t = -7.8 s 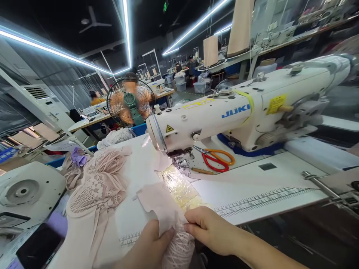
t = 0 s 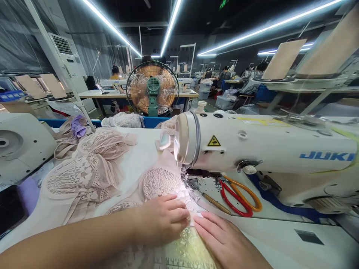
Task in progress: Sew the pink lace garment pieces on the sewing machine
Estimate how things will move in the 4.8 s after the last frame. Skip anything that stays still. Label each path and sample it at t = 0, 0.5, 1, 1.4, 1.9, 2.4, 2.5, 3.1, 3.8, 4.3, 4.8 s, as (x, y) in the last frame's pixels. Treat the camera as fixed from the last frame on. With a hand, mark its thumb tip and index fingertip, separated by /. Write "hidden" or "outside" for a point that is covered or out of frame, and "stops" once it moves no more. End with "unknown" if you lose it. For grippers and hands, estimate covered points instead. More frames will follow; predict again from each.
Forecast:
pink lace bra piece: (149, 205) (147, 201) (150, 195) (150, 191) (148, 200) (160, 208) (162, 211) (168, 211) (169, 214) (171, 213) (169, 203)
left hand: (184, 236)/(190, 225) (181, 207)/(187, 207) (178, 189)/(182, 191) (177, 178)/(181, 180) (167, 197)/(166, 198) (170, 185)/(173, 186) (170, 189)/(173, 190) (177, 184)/(177, 186) (177, 192)/(173, 194) (180, 191)/(175, 192) (177, 186)/(175, 181)
right hand: (215, 242)/(194, 224) (202, 214)/(191, 210) (204, 205)/(190, 198) (207, 209)/(189, 196) (204, 235)/(191, 223) (183, 224)/(178, 235) (190, 223)/(182, 228) (198, 219)/(187, 210) (198, 219)/(187, 202) (200, 217)/(187, 201) (196, 207)/(186, 203)

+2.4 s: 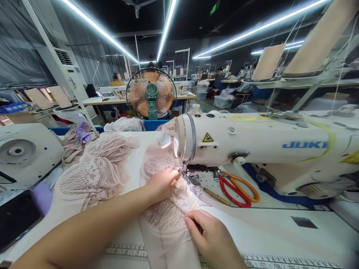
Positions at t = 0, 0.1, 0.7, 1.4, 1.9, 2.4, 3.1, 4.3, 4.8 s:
pink lace bra piece: (165, 203) (168, 206) (172, 207) (174, 210) (176, 209) (173, 200) (176, 194) (175, 185) (174, 182)
left hand: (173, 183)/(176, 183) (173, 187)/(176, 188) (180, 182)/(180, 184) (180, 189)/(177, 191) (183, 187)/(178, 189) (180, 184)/(177, 179) (178, 208)/(176, 182) (171, 173)/(174, 159) (200, 247)/(201, 231)
right hand: (187, 216)/(183, 227) (193, 215)/(187, 221) (201, 212)/(190, 205) (201, 212)/(190, 197) (203, 210)/(190, 197) (198, 201)/(190, 199) (207, 210)/(189, 191) (222, 232)/(203, 222) unknown

